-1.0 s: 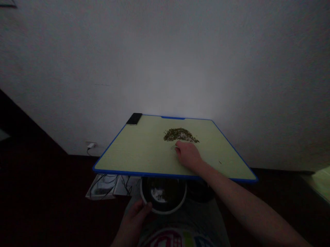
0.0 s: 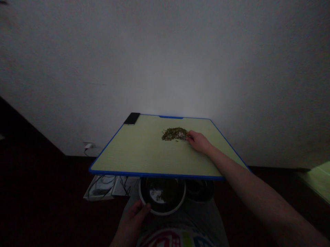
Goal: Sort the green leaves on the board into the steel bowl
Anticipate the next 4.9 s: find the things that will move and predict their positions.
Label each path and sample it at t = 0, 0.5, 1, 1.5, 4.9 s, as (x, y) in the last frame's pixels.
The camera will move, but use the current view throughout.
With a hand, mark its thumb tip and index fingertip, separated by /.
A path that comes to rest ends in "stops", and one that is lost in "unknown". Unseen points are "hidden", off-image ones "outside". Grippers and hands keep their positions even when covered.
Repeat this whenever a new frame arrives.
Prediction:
small clear plastic scraper: (186, 138) (180, 142) (183, 139) (184, 137) (162, 165)
right hand: (188, 138)/(187, 137) (183, 141)/(182, 141) (185, 139)/(185, 139) (185, 138)/(186, 137) (163, 163)/(162, 161)

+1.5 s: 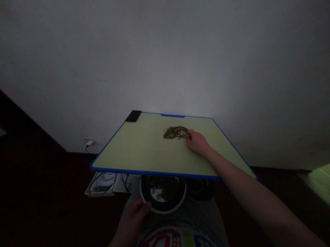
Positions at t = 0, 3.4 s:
small clear plastic scraper: (186, 136) (163, 163)
right hand: (187, 136)/(187, 136) (165, 162)/(163, 160)

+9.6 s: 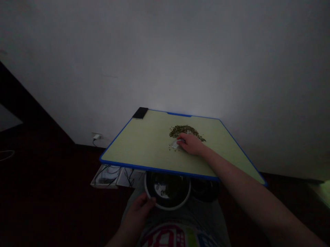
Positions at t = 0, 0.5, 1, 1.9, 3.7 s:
small clear plastic scraper: (175, 145) (176, 140) (175, 138) (168, 160) (198, 144)
right hand: (179, 143)/(178, 141) (179, 140)/(179, 139) (178, 136)/(177, 135) (167, 158)/(164, 156) (201, 144)/(201, 142)

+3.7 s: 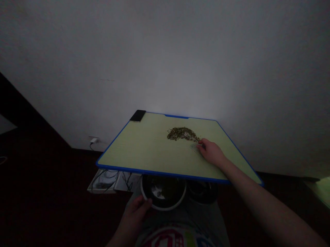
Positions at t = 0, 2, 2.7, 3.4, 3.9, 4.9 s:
small clear plastic scraper: (195, 145) (221, 141) (219, 142) (218, 142) (214, 142) (206, 140)
steel bowl with green leaves: (163, 191) (159, 181) stops
right hand: (199, 146)/(198, 144) (225, 142)/(222, 140) (224, 142)/(221, 140) (224, 143)/(221, 141) (218, 142)/(215, 141) (212, 140)/(208, 138)

